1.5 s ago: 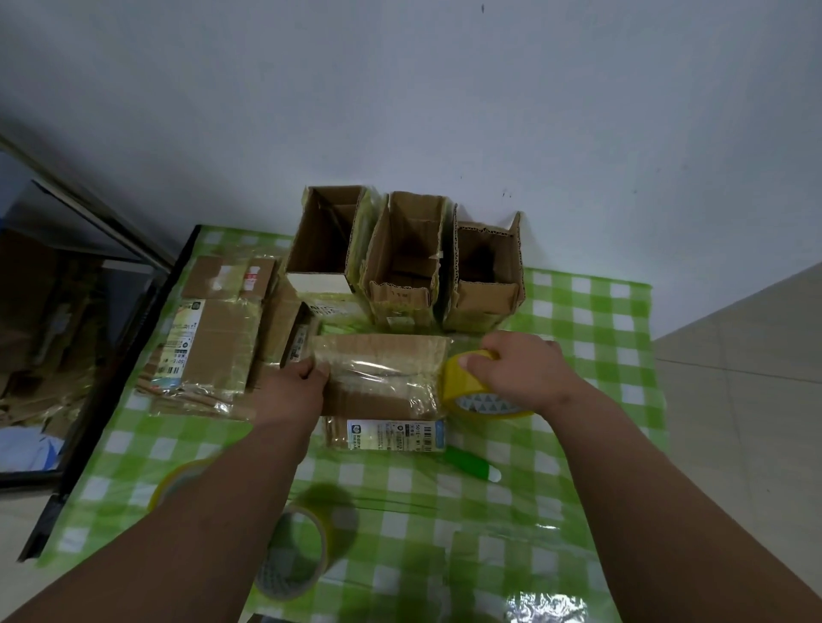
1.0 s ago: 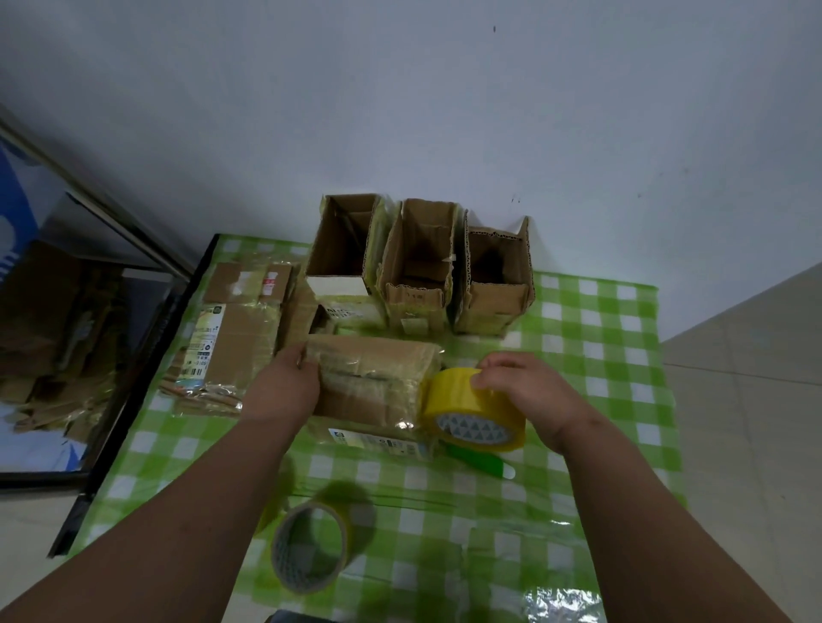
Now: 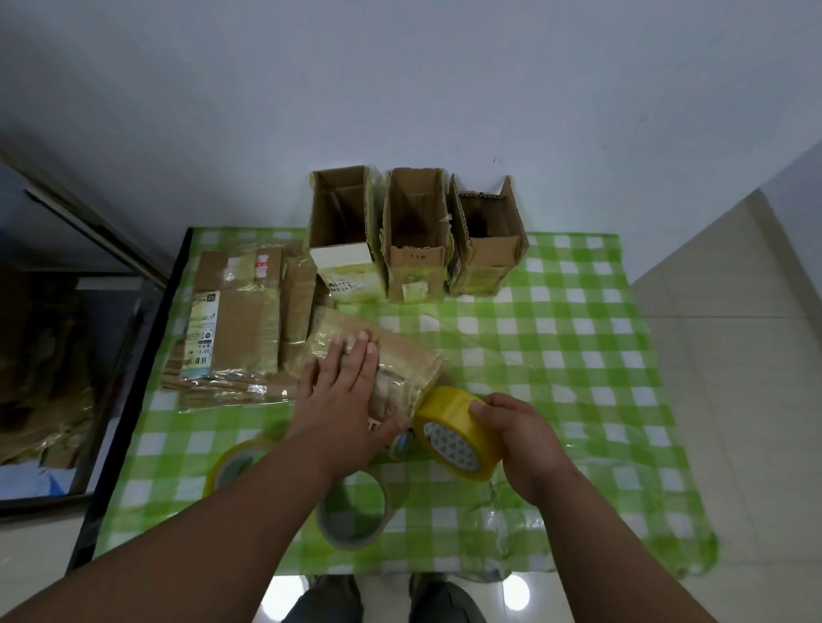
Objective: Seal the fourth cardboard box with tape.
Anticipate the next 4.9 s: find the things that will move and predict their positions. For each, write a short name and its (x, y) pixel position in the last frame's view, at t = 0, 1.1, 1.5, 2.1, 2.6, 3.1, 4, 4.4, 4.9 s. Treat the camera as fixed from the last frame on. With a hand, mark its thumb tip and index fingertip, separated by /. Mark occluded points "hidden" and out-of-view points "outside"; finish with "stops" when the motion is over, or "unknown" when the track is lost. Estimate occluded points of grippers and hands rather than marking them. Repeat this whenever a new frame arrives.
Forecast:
taped brown cardboard box: (375, 369) (435, 346) (441, 352) (434, 333) (407, 344) (404, 341) (401, 342) (412, 339) (416, 342)
yellow tape roll: (457, 432) (478, 455) (484, 470) (426, 455) (426, 455) (426, 455) (395, 461) (420, 474) (422, 476)
left hand: (405, 411)/(368, 337) (444, 384)/(454, 335) (406, 341)/(383, 295) (414, 347)/(401, 345) (387, 341)/(379, 347) (398, 384)/(374, 405) (392, 418)/(391, 405) (403, 409)/(396, 393) (416, 435)/(419, 415)
right hand: (466, 410)/(475, 420) (464, 464)/(455, 455) (466, 468)/(469, 463) (469, 361)/(465, 339) (442, 361)/(443, 355) (420, 374)/(416, 330) (418, 378)/(419, 327) (413, 391)/(434, 328) (421, 382)/(445, 325)

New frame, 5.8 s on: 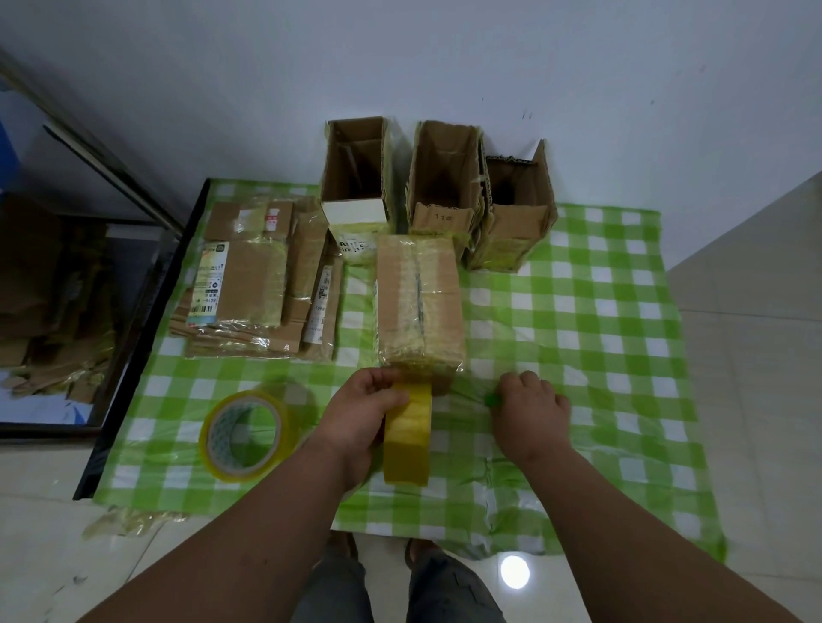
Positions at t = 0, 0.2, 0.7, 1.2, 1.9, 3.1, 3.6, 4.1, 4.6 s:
yellow tape roll: (407, 433) (412, 431) (409, 437) (406, 442) (408, 441) (402, 443) (383, 468) (396, 444) (403, 453)
green utility knife: (493, 399) (506, 370) (435, 390) (414, 385) (435, 384) hidden hidden hidden (508, 411)
left hand: (406, 398)/(404, 378) (411, 396)/(406, 376) (414, 396)/(409, 379) (412, 393)/(407, 378) (411, 398)/(411, 382) (404, 383)/(402, 386) (399, 397)/(395, 401) (387, 373)/(384, 381) (356, 363)/(357, 370)
right hand: (505, 400)/(504, 390) (503, 376)/(505, 371) (439, 389)/(437, 377) (419, 374)/(424, 375) (440, 378)/(443, 383) (412, 360)/(431, 307) (409, 359)/(433, 310) (447, 366)/(458, 376) (393, 424)/(420, 436)

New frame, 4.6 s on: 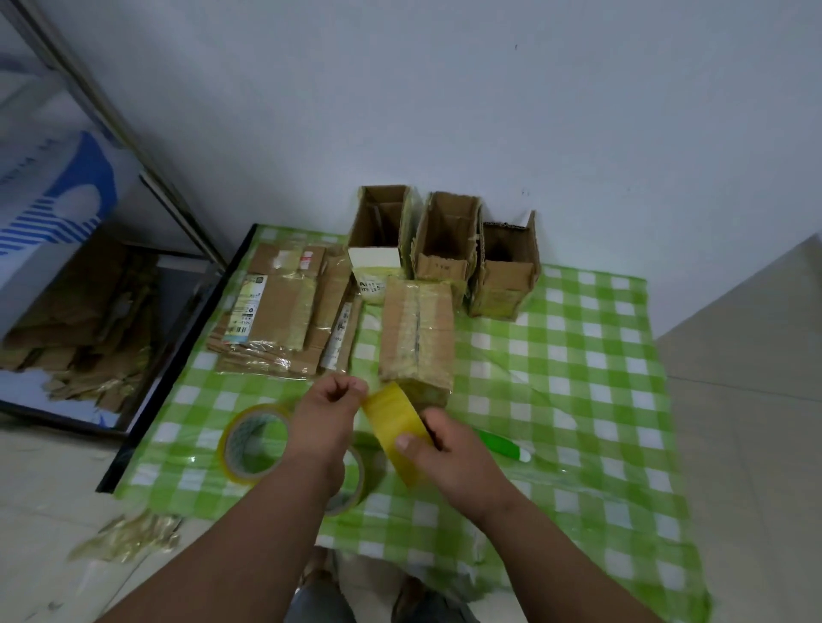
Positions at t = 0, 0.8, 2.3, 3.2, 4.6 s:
yellow tape roll: (399, 433) (433, 445) (502, 387) (517, 392) (517, 392)
left hand: (366, 382)/(366, 388) (336, 352)/(329, 337) (365, 356)/(359, 356) (350, 362)/(347, 355) (384, 361)/(385, 366)
right hand: (393, 434)/(415, 448) (435, 411)/(455, 439) (501, 365)/(512, 373) (481, 366)/(504, 376) (457, 390)/(458, 392)

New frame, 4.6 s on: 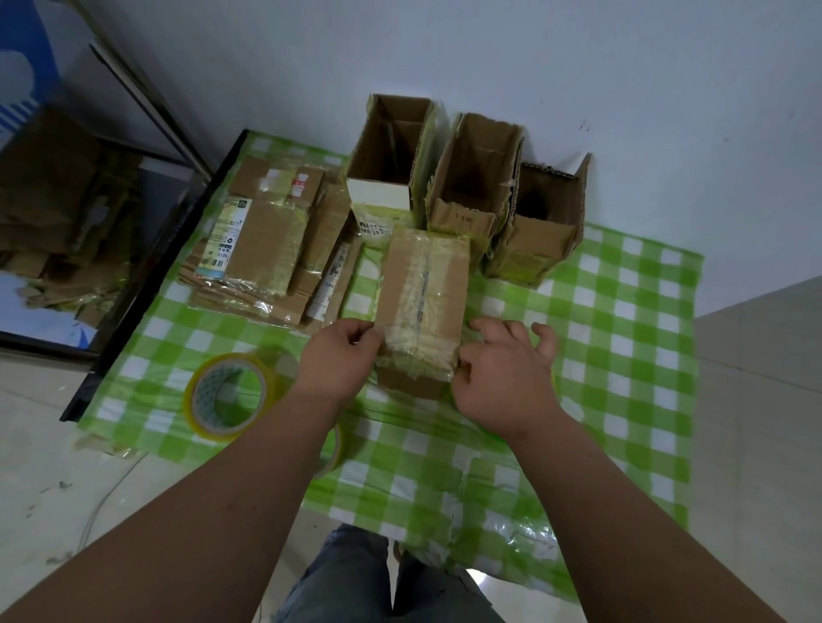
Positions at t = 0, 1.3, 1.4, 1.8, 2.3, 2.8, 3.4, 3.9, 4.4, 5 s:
taped brown cardboard box: (423, 310) (416, 305) (417, 306) (417, 303) (417, 305) (403, 301) (402, 312) (424, 320) (416, 312) (415, 316)
yellow tape roll: (527, 382) (520, 376) (522, 376) (517, 376) (491, 372) (444, 395) (405, 425) (399, 427) (396, 436) (405, 458)
left hand: (376, 326)/(378, 329) (369, 358)/(366, 350) (373, 357)/(368, 348) (375, 354)/(377, 323) (399, 333)/(391, 328) (361, 311)/(361, 300) (388, 380)/(364, 286) (383, 378)/(383, 284) (384, 373)/(376, 285) (379, 369)/(340, 284)
right hand: (458, 370)/(458, 369) (448, 369)/(451, 370) (442, 368)/(456, 375) (438, 360)/(454, 372) (458, 372)/(475, 324) (432, 389)/(435, 356) (406, 418)/(399, 378) (397, 407)/(393, 383) (395, 438)/(410, 449) (405, 455)/(412, 465)

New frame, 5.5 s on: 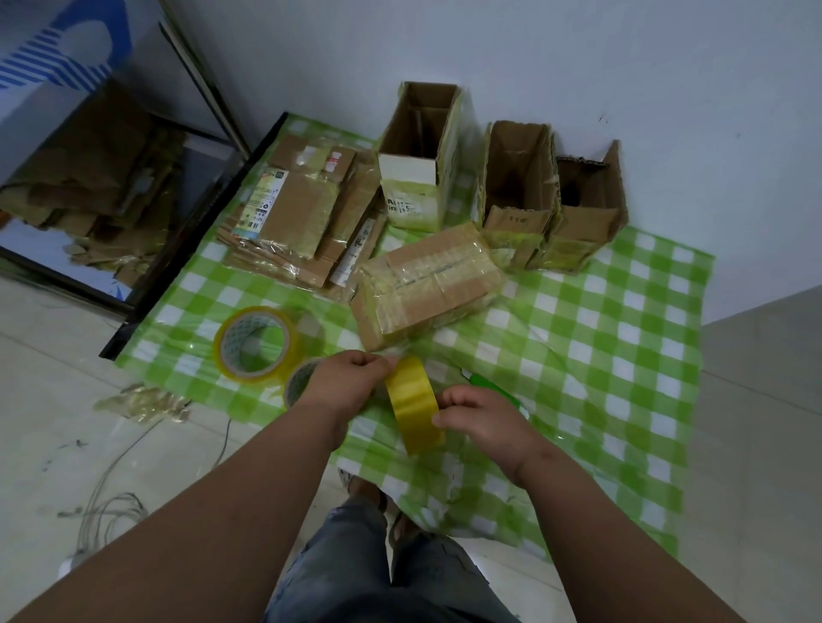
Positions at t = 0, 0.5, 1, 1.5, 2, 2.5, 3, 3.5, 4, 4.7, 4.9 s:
yellow tape roll: (415, 405) (416, 409) (416, 410) (417, 410) (418, 411) (410, 414) (411, 416) (415, 414) (424, 410) (453, 355) (461, 350)
green utility knife: (493, 390) (482, 384) (483, 347) (418, 356) (407, 354) (462, 343) (492, 373) stops
left hand: (396, 354)/(390, 365) (399, 371)/(396, 366) (395, 370)/(394, 365) (395, 373)/(396, 362) (402, 369)/(395, 368) (399, 370)/(395, 364) (403, 371)/(399, 366) (363, 343)/(333, 308) (393, 329)/(387, 277) (379, 335)/(388, 280) (374, 335)/(388, 284)
right hand: (424, 417)/(440, 428) (486, 391)/(489, 372) (474, 353)/(483, 351) (411, 352)/(414, 350) (401, 349)/(409, 346) (460, 344)/(465, 343) (403, 359)/(409, 364) (405, 362)/(408, 367) (425, 353)/(428, 362) (456, 299)/(458, 307) (467, 301)/(469, 308)

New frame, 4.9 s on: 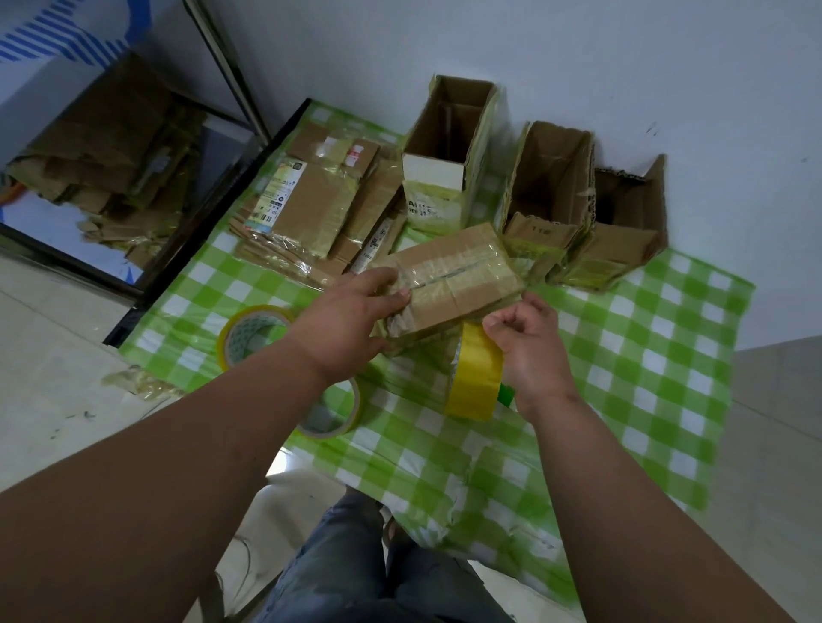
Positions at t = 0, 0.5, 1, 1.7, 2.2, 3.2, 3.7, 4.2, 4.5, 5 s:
taped brown cardboard box: (446, 285) (432, 298) (446, 329) (444, 326) (435, 320) (432, 320) (433, 318) stops
yellow tape roll: (475, 371) (487, 386) (478, 476) (489, 455) (487, 463) (429, 463) (453, 459) (464, 474) (470, 472) (473, 476)
left hand: (385, 346)/(403, 293) (341, 311)/(379, 278) (390, 285)/(406, 237) (425, 340)/(406, 287) (419, 380)/(425, 329) (377, 364)/(428, 334) (364, 368)/(427, 335) (453, 397)/(431, 331) (455, 385)/(440, 340) (448, 388)/(432, 339)
right hand: (485, 319)/(488, 328) (496, 328)/(506, 340) (465, 416)/(474, 422) (492, 392)/(500, 402) (484, 392)/(491, 403) (446, 408)/(447, 421) (470, 397)/(476, 412) (472, 413)/(477, 426) stops

